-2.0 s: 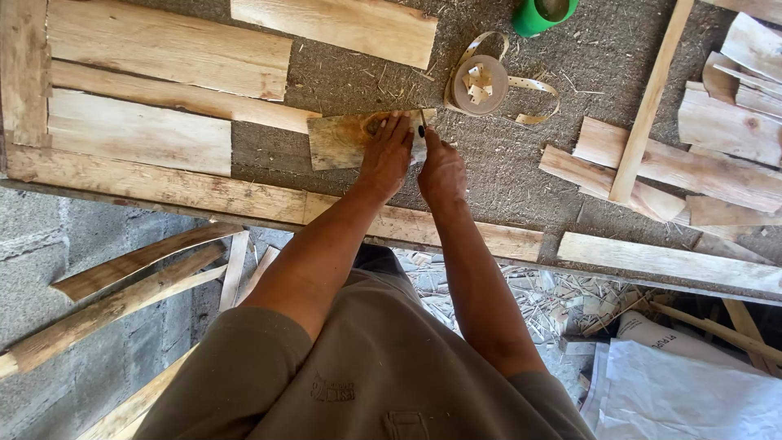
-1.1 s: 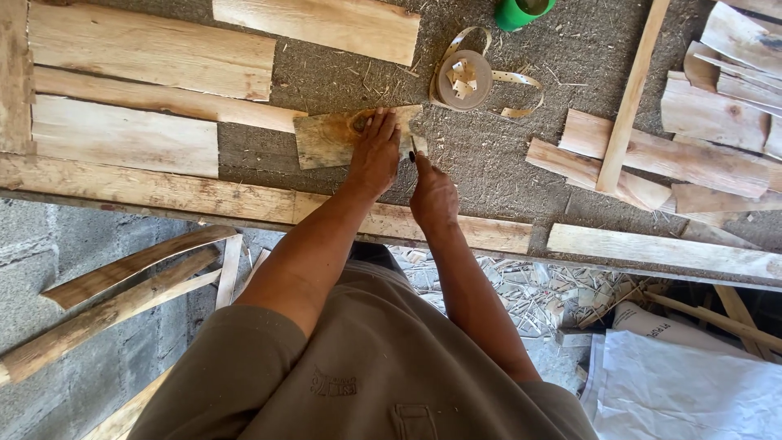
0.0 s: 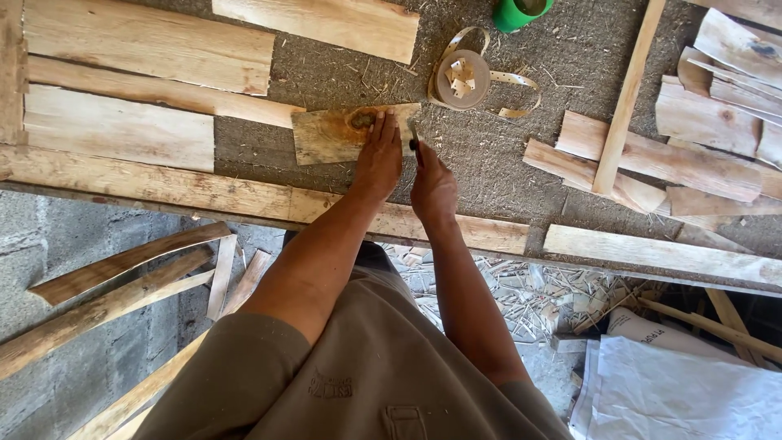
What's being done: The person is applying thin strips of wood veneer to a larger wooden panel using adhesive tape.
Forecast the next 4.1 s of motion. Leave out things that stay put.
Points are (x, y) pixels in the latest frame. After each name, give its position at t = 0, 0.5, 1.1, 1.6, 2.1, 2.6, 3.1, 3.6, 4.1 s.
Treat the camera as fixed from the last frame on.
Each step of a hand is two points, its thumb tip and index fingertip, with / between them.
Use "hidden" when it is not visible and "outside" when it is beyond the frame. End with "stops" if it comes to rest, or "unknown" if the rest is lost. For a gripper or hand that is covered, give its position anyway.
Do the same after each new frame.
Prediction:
red utility knife: (417, 149) (409, 126) (407, 134) (409, 148) (413, 175) (413, 132) (410, 129) (407, 137) (409, 168)
right hand: (424, 159)/(418, 142) (419, 146)/(416, 124) (421, 156)/(411, 136) (420, 164)/(414, 152) (423, 190)/(417, 176) (419, 142)/(415, 126) (419, 143)/(416, 127) (421, 158)/(411, 137) (419, 180)/(412, 167)

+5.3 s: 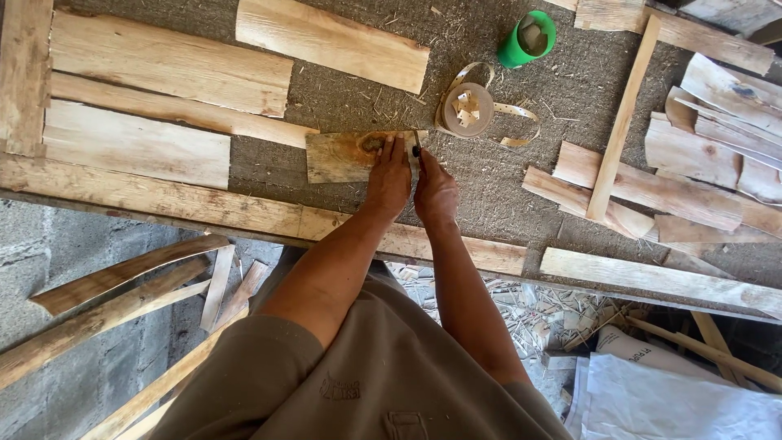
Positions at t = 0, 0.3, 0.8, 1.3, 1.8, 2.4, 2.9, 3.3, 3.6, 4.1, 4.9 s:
short dark veneer piece with a knot: (364, 156) (364, 156) (364, 156) (364, 156) (364, 156) (373, 181) (404, 205) (433, 218) (425, 200) (448, 241) (263, 143)
red utility knife: (418, 153) (416, 148) (421, 183) (452, 206) (509, 178) (510, 191) stops
left hand: (401, 168)/(400, 148) (400, 171)/(402, 142) (404, 175)/(401, 141) (400, 169)/(403, 144) (329, 173)/(315, 148) (317, 184)/(302, 169) (340, 177)/(341, 198) (381, 197)/(384, 213) (369, 175)/(372, 192) (392, 196)/(393, 210) (203, 111)/(209, 124)
right hand: (426, 166)/(422, 149) (424, 168)/(420, 148) (431, 198)/(423, 183) (459, 201)/(449, 189) (485, 197)/(489, 175) (434, 157)/(433, 169) (479, 187)/(459, 182) (499, 192)/(500, 214) (551, 273)/(555, 289) (562, 248)/(523, 199) (293, 187)/(284, 123)

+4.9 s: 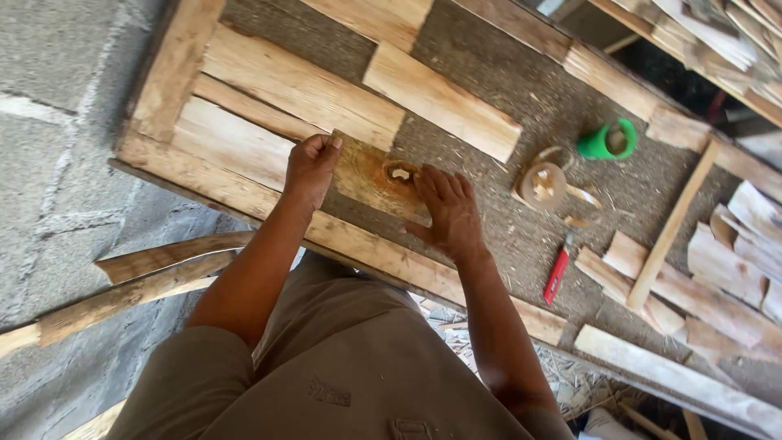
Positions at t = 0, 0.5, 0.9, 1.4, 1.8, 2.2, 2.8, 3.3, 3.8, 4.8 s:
short dark veneer piece with a knot: (380, 180) (289, 45) (270, 17) (264, 16) (274, 17) (276, 15) (274, 17) (278, 14) (284, 18) (288, 17)
left hand: (339, 140)/(340, 153) (219, 50)/(219, 48) (215, 50)/(212, 13) (216, 47)/(216, 13) (219, 50)/(218, 14) (218, 49)/(220, 15) (216, 52)/(219, 14) (286, 39)/outside (292, 46)/outside (293, 44)/(261, 3)
right hand: (405, 227)/(419, 173) (321, 99)/(325, 41) (301, 65)/(300, 10) (295, 63)/(299, 10) (302, 64)/(318, 17) (307, 66)/(319, 21) (309, 65)/(316, 22) (313, 66)/(322, 22) (322, 81)/(337, 66) (334, 69)/(340, 30)

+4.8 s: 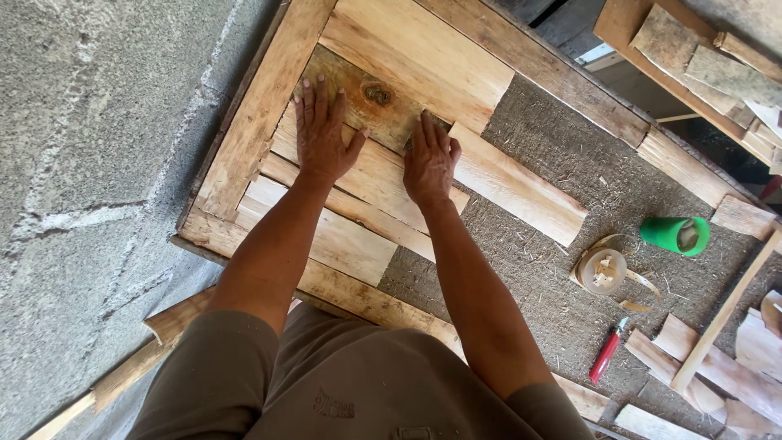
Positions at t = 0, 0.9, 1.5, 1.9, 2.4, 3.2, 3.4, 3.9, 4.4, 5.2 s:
wide pale veneer strip: (514, 185) (514, 185) (511, 183) (490, 177) (483, 173) (484, 171) (492, 177) (531, 169) (486, 174) (482, 171)
left hand: (367, 130)/(338, 87) (374, 132)/(346, 86) (388, 140)/(399, 121) (387, 143)/(402, 122) (385, 146)/(418, 127) (385, 146)/(414, 124) (396, 148)/(406, 120) (396, 148)/(404, 126) (392, 145)/(412, 126) (405, 152)/(417, 128)
right hand: (406, 155)/(417, 119) (452, 164)/(460, 132) (493, 205)/(504, 162) (471, 198)/(477, 158) (463, 195)/(469, 154) (468, 191)/(482, 144) (498, 169)/(498, 171) (532, 191)/(538, 188) (492, 200)/(491, 201) (490, 197)/(488, 198)

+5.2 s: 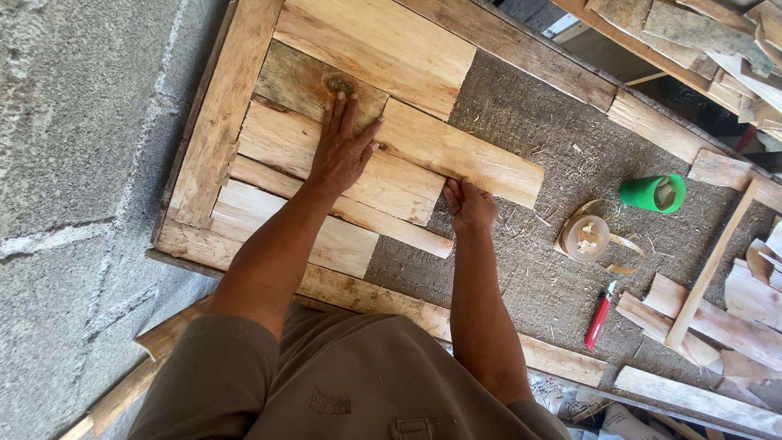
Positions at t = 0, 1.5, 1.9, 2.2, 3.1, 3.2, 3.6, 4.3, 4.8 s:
left hand: (376, 142)/(385, 116) (375, 140)/(383, 112) (367, 129)/(373, 101) (368, 132)/(385, 104) (365, 133)/(381, 104) (367, 130)/(381, 104) (373, 121)/(387, 100) (429, 200)/(426, 169) (521, 338)/(519, 314)
right hand: (468, 177)/(467, 178) (430, 156)/(434, 132) (422, 156)/(430, 134) (422, 155)/(429, 135) (445, 162)/(447, 134) (452, 179)/(456, 153) (492, 292)/(498, 279) (611, 332)/(618, 326) (589, 272)/(597, 272)

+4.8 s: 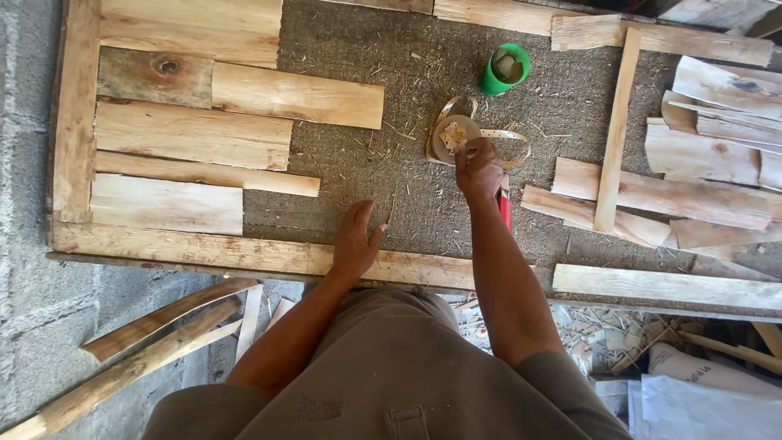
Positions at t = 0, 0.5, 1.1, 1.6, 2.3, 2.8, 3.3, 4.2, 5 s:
green plastic cup: (505, 70) (505, 70) (516, 67) (509, 75) (416, 157) stops
small piece of brown tape: (462, 148) (429, 166) (394, 217) (384, 232) (387, 206) (412, 193) (419, 176) (418, 156) (421, 161)
left hand: (380, 223)/(370, 199) (419, 186)/(415, 174) (394, 209)/(395, 212) (385, 232)/(387, 229) (388, 205)/(388, 204) (407, 196)/(407, 194) (420, 179)/(415, 176) (411, 154)/(377, 147) (412, 151)/(398, 135)
right hand: (460, 151)/(469, 149) (447, 162)/(444, 166) (497, 89)/(550, 34) (491, 91)/(535, 37) (400, 177)/(425, 130) (417, 193)/(408, 193) (421, 176)/(420, 177) (417, 160)/(429, 152) (427, 161)/(440, 152)

